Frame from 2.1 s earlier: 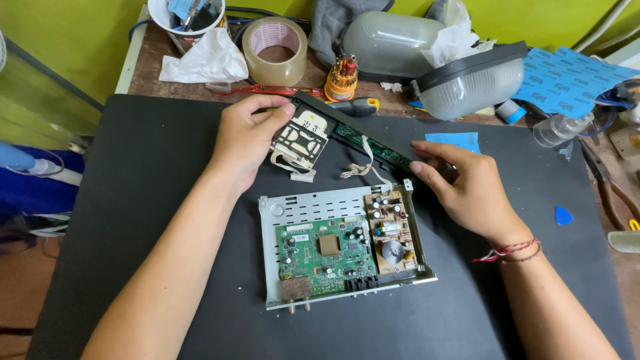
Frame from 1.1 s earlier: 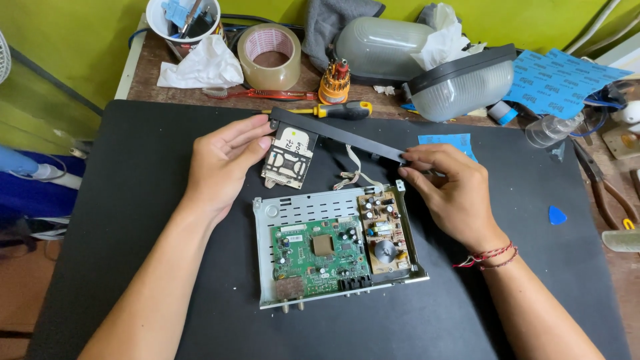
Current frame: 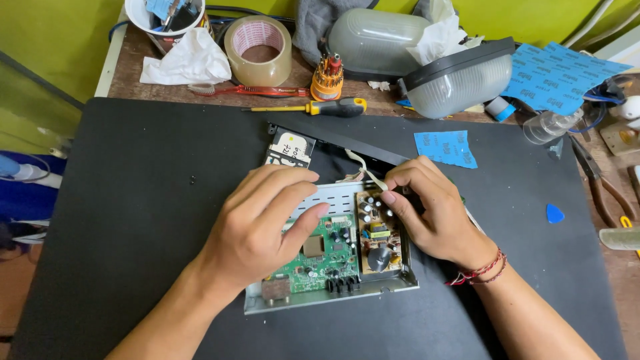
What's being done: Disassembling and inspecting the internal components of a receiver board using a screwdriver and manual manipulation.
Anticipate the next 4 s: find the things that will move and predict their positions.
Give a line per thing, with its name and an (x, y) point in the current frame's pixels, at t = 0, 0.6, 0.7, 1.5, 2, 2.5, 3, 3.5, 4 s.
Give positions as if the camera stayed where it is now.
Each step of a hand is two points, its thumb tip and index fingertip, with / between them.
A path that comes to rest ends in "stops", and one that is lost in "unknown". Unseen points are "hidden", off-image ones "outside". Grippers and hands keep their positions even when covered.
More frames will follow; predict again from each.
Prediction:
green-handled screwdriver: hidden hidden hidden (455, 193) (604, 139) (544, 127) (527, 133) (505, 139) (500, 141)
left hand: (324, 205)/(314, 192) (348, 219)/(340, 209) (352, 235)/(356, 235) (384, 233)/(360, 239) (380, 214)/(394, 200) (384, 219)/(395, 204) (381, 216)/(398, 194) (379, 220)/(393, 202) (387, 220)/(393, 201)
right hand: (388, 194)/(388, 192) (381, 189)/(382, 185) (406, 176)/(406, 165) (453, 190)/(462, 195) (617, 122)/outside (568, 105)/(603, 68) (552, 115)/(586, 80) (518, 126)/(555, 103) (513, 129)/(546, 99)

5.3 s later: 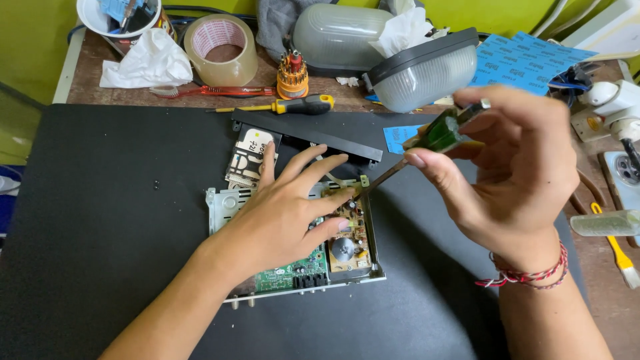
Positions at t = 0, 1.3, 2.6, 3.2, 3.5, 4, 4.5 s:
left hand: (345, 223)/(353, 199) (334, 243)/(352, 190) stops
right hand: (416, 151)/(477, 97) (424, 163)/(476, 139) (452, 137)/(444, 75) (454, 141)/(468, 72) (439, 138)/(479, 70) (449, 152)/(482, 84) (423, 144)/(483, 98)

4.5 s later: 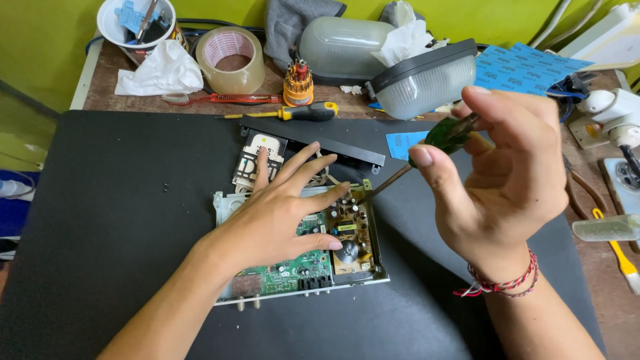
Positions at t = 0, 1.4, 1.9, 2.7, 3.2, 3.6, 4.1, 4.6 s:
green-handled screwdriver: (422, 156) (417, 152) (419, 148) (419, 141) (414, 153) (420, 154) (413, 156) (414, 155)
right hand: (424, 144)/(479, 100) (409, 145)/(465, 92) (409, 145)/(475, 85) (419, 132)/(517, 59) (429, 148)/(471, 93) (436, 143)/(478, 91) (417, 146)/(467, 97) (435, 149)/(469, 94)

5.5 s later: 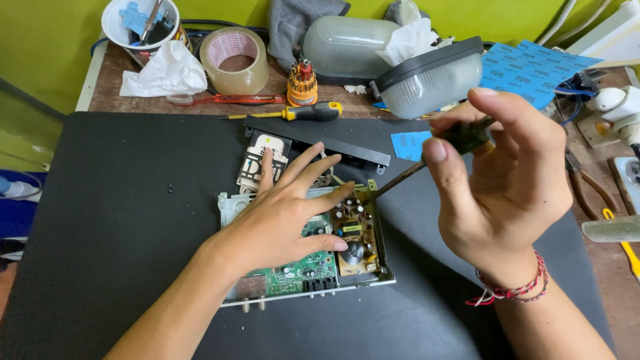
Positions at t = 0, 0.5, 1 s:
green-handled screwdriver: (430, 159) (424, 156) (417, 152)
right hand: (442, 138)/(485, 100) (435, 136)/(491, 92) (437, 147)/(475, 91)

